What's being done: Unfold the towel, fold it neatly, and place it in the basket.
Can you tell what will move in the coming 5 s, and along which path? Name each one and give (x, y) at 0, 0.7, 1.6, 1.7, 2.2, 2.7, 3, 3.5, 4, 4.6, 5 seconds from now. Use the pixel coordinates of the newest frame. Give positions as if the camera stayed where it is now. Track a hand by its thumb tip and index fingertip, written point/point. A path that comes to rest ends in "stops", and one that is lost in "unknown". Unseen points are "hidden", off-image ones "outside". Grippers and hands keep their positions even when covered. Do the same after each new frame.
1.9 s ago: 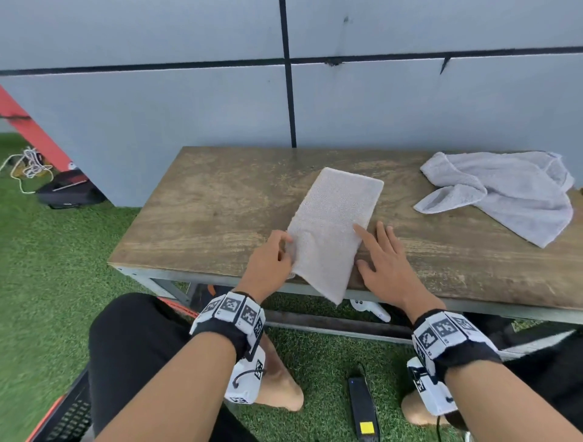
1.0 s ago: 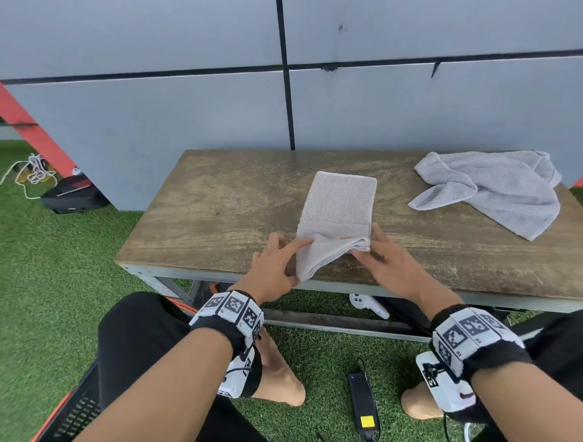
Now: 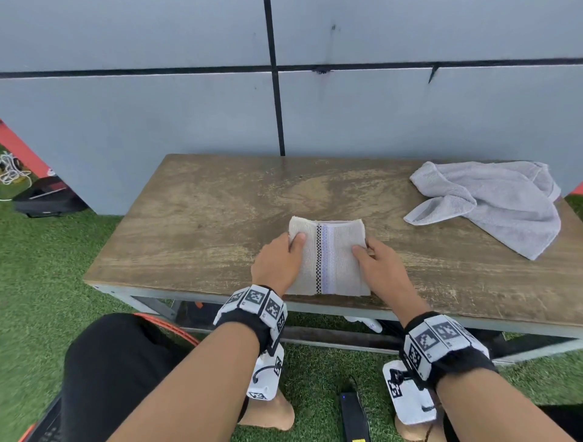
light grey towel with checkered stripe: (327, 257) (328, 251) (335, 251) (334, 251) (335, 261) (325, 258) (312, 263) (8, 242) (42, 346) (129, 388) (130, 383)
left hand: (303, 230)/(296, 255) (300, 220)/(290, 250) (328, 232)/(320, 211) (338, 239)/(336, 219) (330, 244)/(325, 222) (317, 241)/(284, 228) (304, 247)/(287, 249) outside (29, 374)/(21, 367) (127, 411)/(124, 405) (131, 400)/(129, 388)
right hand: (355, 244)/(353, 254) (356, 235)/(358, 247) (356, 249)/(366, 234) (350, 261)/(353, 248) (341, 258)/(350, 232) (336, 257)/(365, 239) (327, 256)/(339, 247) (80, 209)/(88, 178) (68, 321)/(57, 314) (151, 364)/(143, 369) (159, 372)/(147, 361)

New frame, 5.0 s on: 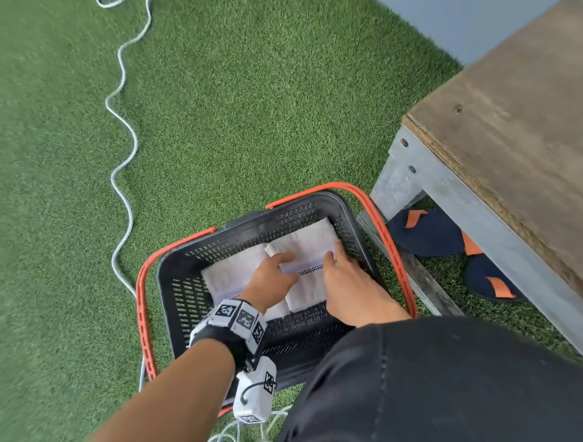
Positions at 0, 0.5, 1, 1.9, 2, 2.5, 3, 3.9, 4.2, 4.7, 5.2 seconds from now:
light grey towel with checkered stripe: (305, 264) (306, 267) (272, 327) hidden hidden hidden hidden hidden hidden hidden hidden
left hand: (293, 276)/(293, 255) (284, 273)/(287, 259) (314, 205)/(317, 208) unknown
right hand: (342, 288)/(332, 255) (329, 288)/(323, 288) (512, 409)/(507, 413) unknown

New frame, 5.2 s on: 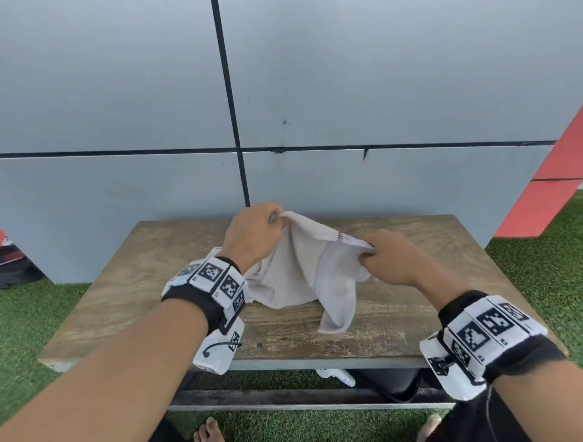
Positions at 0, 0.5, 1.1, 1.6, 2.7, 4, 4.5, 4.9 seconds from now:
light grey towel with checkered stripe: (302, 266) (286, 278) (290, 286) (291, 291) (292, 192) (286, 221) (290, 251) (292, 339)
left hand: (283, 219)/(282, 224) (338, 262)/(323, 243) (327, 242)/(322, 247) (248, 252)/(239, 268) (249, 173)/(249, 179) (232, 229)/(227, 234) (221, 241)/(213, 252) (221, 323)/(223, 335)
right hand: (366, 257)/(370, 268) (332, 225)/(319, 242) (339, 244)/(327, 235) (338, 260)/(360, 275) (327, 175)/(332, 185) (353, 228)/(356, 237) (370, 238)/(369, 251) (371, 319)/(359, 333)

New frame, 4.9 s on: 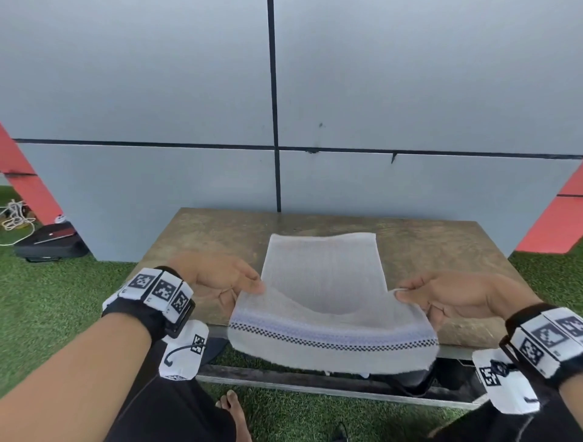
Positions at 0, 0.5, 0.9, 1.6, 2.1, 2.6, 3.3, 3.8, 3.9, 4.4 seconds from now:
light grey towel with checkered stripe: (328, 305) (325, 298) (324, 284) (327, 274) (326, 276) (324, 277) (324, 265) (329, 260) (331, 257) (337, 251)
left hand: (266, 289)/(267, 300) (273, 242)/(268, 253) (280, 228)/(276, 235) (287, 221)/(284, 226) (281, 233)/(282, 235) (280, 232)/(275, 239) (272, 221)/(273, 223) (267, 208)/(268, 207) (266, 203)/(268, 203) (268, 199)/(271, 197)
right hand: (396, 298)/(384, 310) (381, 246)/(381, 260) (368, 237)/(374, 249) (373, 235)/(376, 241) (372, 237)/(370, 237) (363, 240)/(364, 247) (376, 230)/(376, 230) (394, 217)/(399, 216) (399, 212)/(404, 211) (410, 205)/(405, 203)

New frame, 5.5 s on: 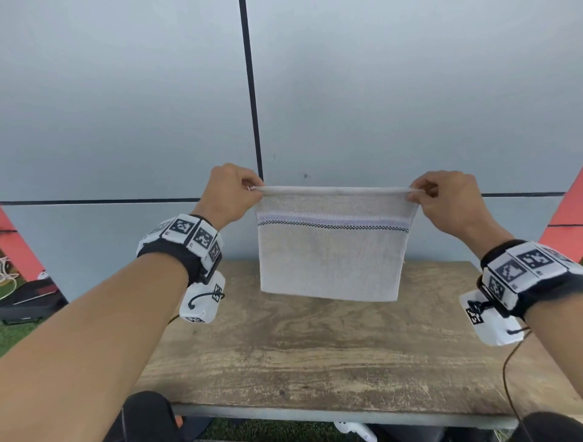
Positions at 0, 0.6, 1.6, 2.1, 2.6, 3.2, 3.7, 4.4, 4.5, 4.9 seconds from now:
light grey towel with checkered stripe: (332, 243) (321, 360) (319, 354) (318, 319) (316, 338) (317, 340) (317, 340) (317, 340) (317, 340) (320, 345)
left hand: (256, 192)/(263, 189) (247, 361)/(249, 371) (259, 322)/(256, 320) (257, 300)/(253, 297) (257, 362)/(249, 355) (253, 350)/(239, 358) (312, 331)/(311, 309) (287, 331)/(276, 309) (287, 332)/(275, 311) (283, 355)/(269, 347)
right hand: (411, 195)/(411, 194) (402, 369)/(409, 366) (366, 320)/(368, 320) (377, 293)/(378, 293) (386, 361)/(384, 352) (383, 358)/(396, 356) (319, 333)/(320, 309) (333, 332)/(346, 311) (333, 334)/(343, 320) (350, 345)/(352, 322)

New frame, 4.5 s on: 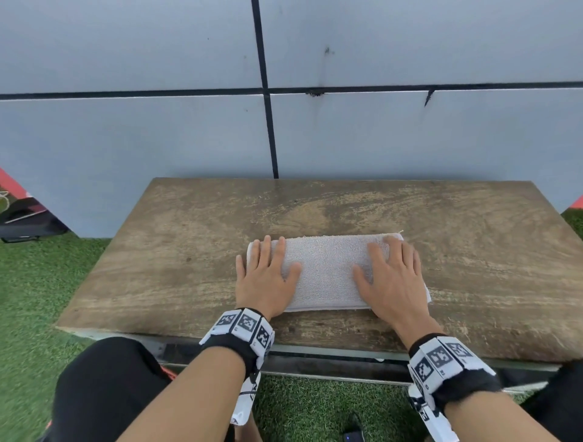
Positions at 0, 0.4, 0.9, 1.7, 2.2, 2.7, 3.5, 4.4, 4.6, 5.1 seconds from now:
light grey towel with checkered stripe: (332, 272) (336, 278) (341, 297) (350, 309) (355, 303) (357, 303) (356, 302) (338, 301) (334, 309) (328, 307)
left hand: (297, 263)/(282, 238) (292, 290)/(275, 279) (264, 353)/(302, 294) (323, 281)/(326, 287) (331, 252)/(322, 277) (334, 246)/(322, 263) (330, 247)/(322, 256) (333, 271)/(294, 256) (323, 284)/(280, 284) (313, 299)/(308, 291)
right hand: (355, 267)/(366, 250) (375, 281)/(379, 253) (372, 359)/(343, 309) (381, 299)/(407, 332) (386, 283)/(398, 310) (395, 269)/(405, 292) (392, 268)/(394, 272) (352, 288)/(378, 287) (348, 300)/(378, 310) (344, 304)/(367, 323)

